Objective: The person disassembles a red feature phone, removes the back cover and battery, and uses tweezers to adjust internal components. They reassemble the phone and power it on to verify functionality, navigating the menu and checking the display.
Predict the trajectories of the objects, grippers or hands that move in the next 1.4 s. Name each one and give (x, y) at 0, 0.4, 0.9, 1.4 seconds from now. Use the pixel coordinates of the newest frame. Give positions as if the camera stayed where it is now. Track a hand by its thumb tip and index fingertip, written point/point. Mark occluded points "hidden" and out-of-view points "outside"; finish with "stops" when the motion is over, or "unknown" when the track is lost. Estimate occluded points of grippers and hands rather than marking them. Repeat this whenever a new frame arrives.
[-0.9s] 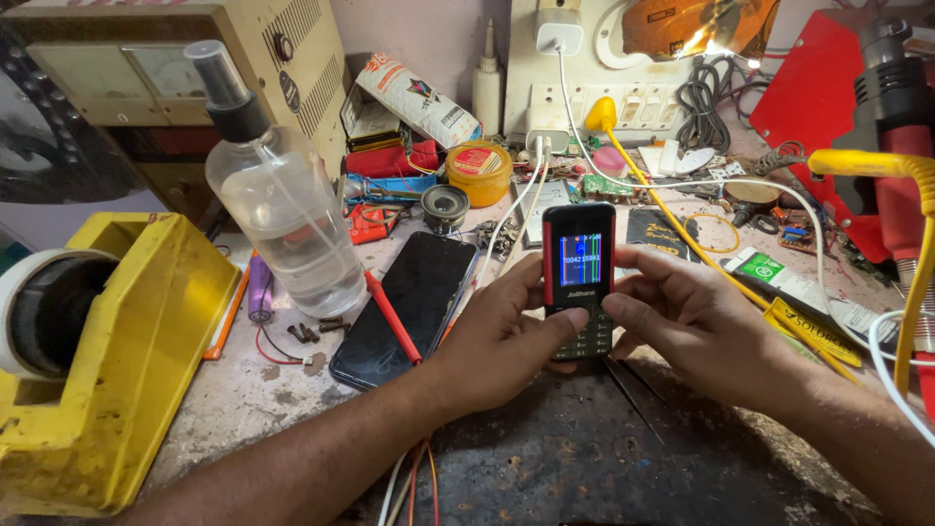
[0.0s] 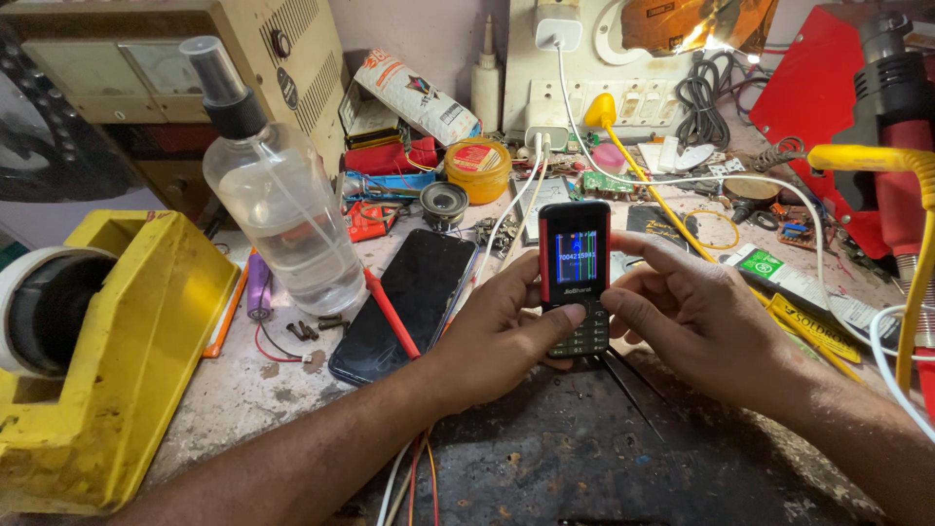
left hand: (579, 315)/(583, 271) (578, 312)/(583, 272) (573, 294)/(581, 255) (550, 271)/(509, 211)
right hand: (609, 303)/(594, 243) (609, 304)/(595, 243) (613, 304)/(600, 227) (598, 367)/(582, 247)

